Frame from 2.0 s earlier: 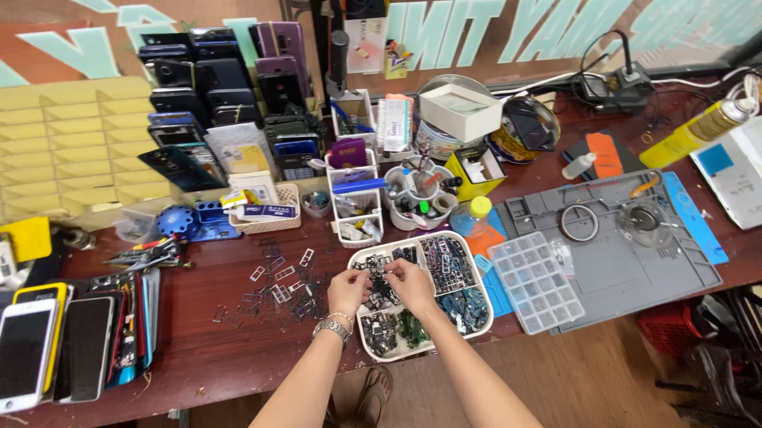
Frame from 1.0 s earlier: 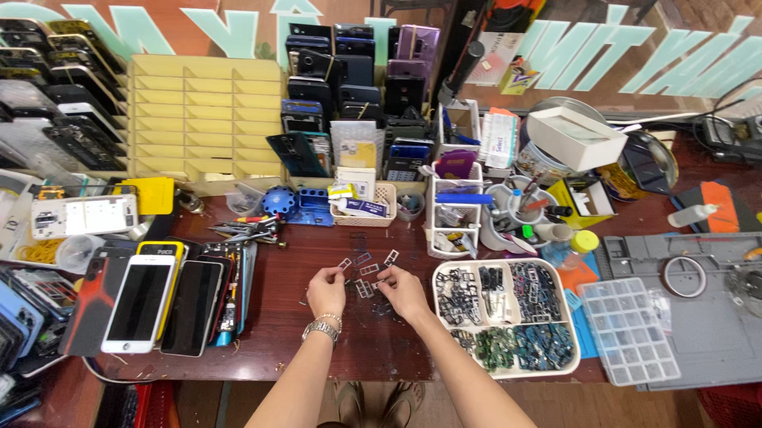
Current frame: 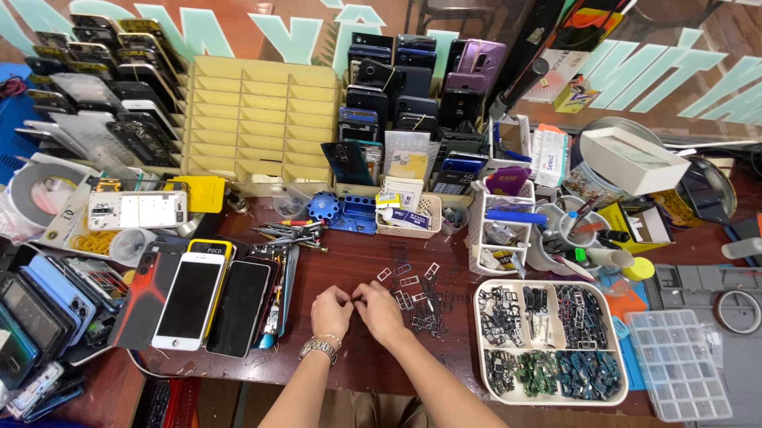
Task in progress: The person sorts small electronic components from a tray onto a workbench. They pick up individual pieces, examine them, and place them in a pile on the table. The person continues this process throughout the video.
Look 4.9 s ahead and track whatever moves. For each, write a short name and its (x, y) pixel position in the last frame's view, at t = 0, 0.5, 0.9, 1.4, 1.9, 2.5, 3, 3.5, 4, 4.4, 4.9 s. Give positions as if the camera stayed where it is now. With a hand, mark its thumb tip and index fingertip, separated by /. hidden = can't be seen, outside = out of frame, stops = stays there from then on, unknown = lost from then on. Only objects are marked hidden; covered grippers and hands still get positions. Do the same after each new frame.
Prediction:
small dark SIM tray: hidden hidden (381, 284) (408, 277) (483, 306) hidden hidden hidden hidden hidden hidden
dark blue SIM tray: hidden hidden hidden hidden hidden hidden hidden (378, 296) (374, 291) (390, 288) (421, 290)
left hand: (349, 303)/(346, 300) (377, 287)/(373, 282) (376, 288)/(372, 283) (407, 281)/(406, 277) (478, 308)/(477, 305) (454, 302)/(451, 299) (376, 295)/(375, 291) (379, 303)/(374, 292) (373, 291)/(369, 291) (386, 288)/(386, 283) (415, 295)/(416, 290)
right hand: (359, 305)/(358, 296) (386, 286)/(391, 272) (385, 287)/(392, 280) (415, 283)/(414, 276) (487, 313)/(487, 308) (483, 306)/(487, 294) (424, 311)/(425, 306) (403, 310)/(413, 299) (403, 293)/(411, 285) (410, 273)/(407, 274) (429, 284)/(427, 286)

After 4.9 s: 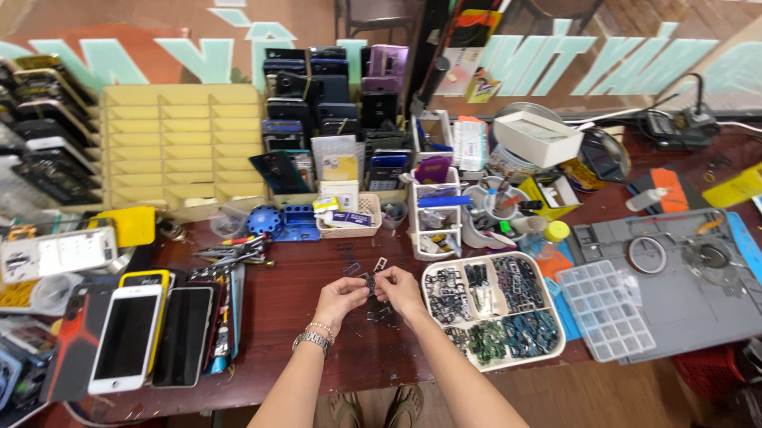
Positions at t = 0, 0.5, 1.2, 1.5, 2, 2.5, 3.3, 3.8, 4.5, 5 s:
dark blue SIM tray: (370, 284) (425, 284) (502, 282) (512, 288) hidden hidden hidden hidden hidden hidden
small black SIM tray: hidden hidden hidden hidden hidden hidden hidden hidden (395, 301) (454, 294)
left hand: (365, 290)/(366, 285) (420, 290)/(419, 287) (494, 297)/(497, 284) (507, 297)/(502, 285) (468, 281)/(470, 277) (391, 281)/(395, 278) (359, 295)/(359, 292) (365, 295)/(364, 291) (391, 297)/(391, 296) (453, 296)/(450, 294)
right hand: (377, 277)/(376, 279) (431, 283)/(430, 280) (525, 293)/(530, 285) (525, 291)/(530, 282) (477, 280)/(481, 281) (420, 287)/(422, 283) (386, 305)/(389, 296) (388, 301)/(392, 299) (407, 313)/(404, 307) (453, 303)/(456, 299)

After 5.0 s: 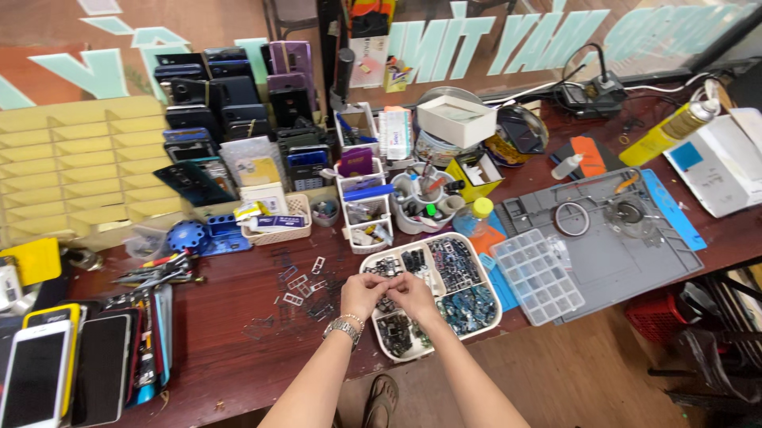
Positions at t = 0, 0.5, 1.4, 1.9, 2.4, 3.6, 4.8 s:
small black SIM tray: (388, 283) (411, 279) hidden hidden hidden hidden hidden
silver SIM tray: hidden hidden (287, 297) (287, 297) (288, 302) (377, 282) (444, 264)
left hand: (386, 285)/(384, 283) (407, 283)/(407, 279) (275, 292)/(277, 290) (276, 298)/(274, 295) (284, 304)/(276, 297) (372, 276)/(374, 274) (443, 274)/(433, 256)
right hand: (389, 292)/(392, 288) (417, 283)/(418, 280) (331, 290)/(329, 285) (300, 298)/(307, 288) (306, 292)/(310, 291) (382, 287)/(382, 286) (452, 276)/(458, 271)

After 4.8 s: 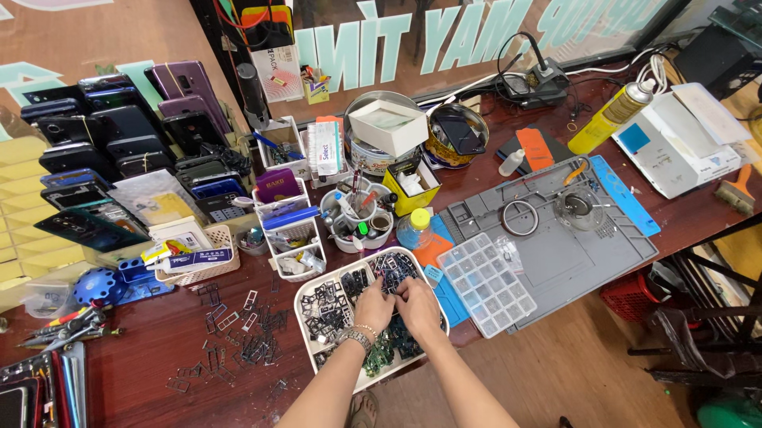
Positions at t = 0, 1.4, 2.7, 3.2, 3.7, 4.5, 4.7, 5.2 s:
small black SIM tray: hidden hidden (240, 337) (264, 323) (352, 303) hidden hidden hidden
left hand: (390, 296)/(380, 276) (191, 340)/(192, 336) (224, 343)/(217, 339) (257, 322)/(260, 320) (349, 310)/(351, 305) (262, 323)/(262, 320) (252, 349)/(250, 337) (219, 340)/(219, 333)
right hand: (396, 299)/(402, 293) (257, 331)/(260, 325) (246, 338)/(248, 334) (264, 327)/(266, 324) (357, 312)/(361, 302) (295, 314)/(297, 311) (277, 335)/(293, 307) (256, 338)/(269, 304)

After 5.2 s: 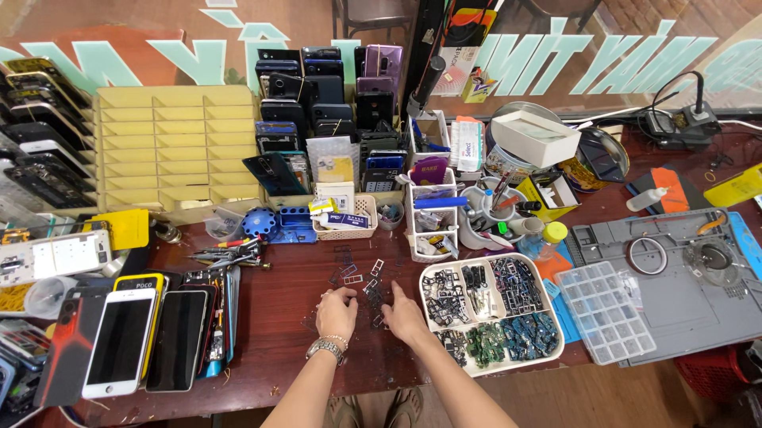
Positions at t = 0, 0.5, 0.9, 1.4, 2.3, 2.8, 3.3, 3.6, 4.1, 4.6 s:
gray SIM tray: hidden hidden hidden (372, 280) (396, 278) (447, 301) (450, 295) hidden hidden hidden
left hand: (354, 300)/(353, 294) (354, 288)/(353, 284) (360, 284)/(358, 279) (367, 282)/(366, 275) (392, 285)/(392, 283) (442, 308)/(440, 308) (427, 304)/(428, 308) (397, 296)/(399, 298) (336, 284)/(334, 283) (337, 261)/(330, 256)
right hand: (385, 307)/(397, 280) (379, 282)/(381, 271) (381, 283)/(385, 275) (380, 288)/(384, 278) (410, 279)/(410, 276) (451, 300)/(451, 298) (455, 301)/(455, 294) (413, 293)/(414, 287) (364, 284)/(367, 278) (359, 280)/(362, 268)

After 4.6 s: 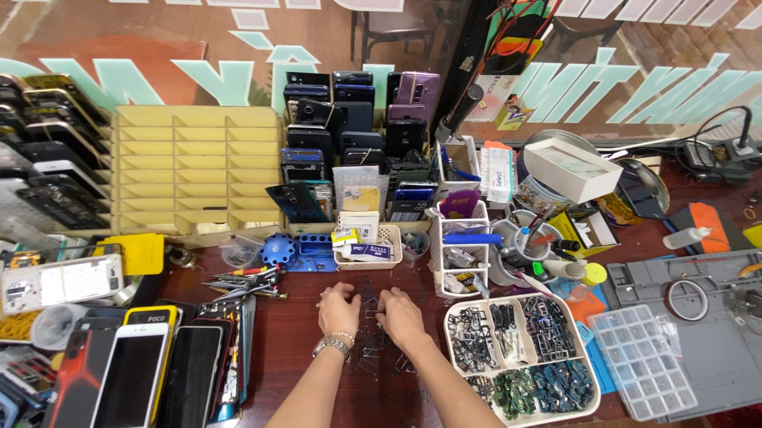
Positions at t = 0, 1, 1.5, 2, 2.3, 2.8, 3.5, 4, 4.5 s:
pale pink SIM tray: (378, 306) (388, 286) (430, 293) (483, 314) (515, 329) (553, 339) hidden hidden hidden
left hand: (358, 297)/(350, 291) (385, 295)/(383, 288) (429, 307)/(425, 302) (480, 322)/(478, 317) (515, 330)/(516, 327) (533, 345)/(531, 334) (439, 327)/(444, 323) (369, 346)/(367, 342) (393, 357)/(391, 352)
right hand: (381, 319)/(385, 307) (392, 295)/(391, 289) (433, 301)/(431, 298) (493, 324)/(489, 318) (528, 334)/(524, 330) (567, 343)/(571, 337) (454, 332)/(454, 326) (399, 353)/(404, 343) (401, 334)/(410, 331)

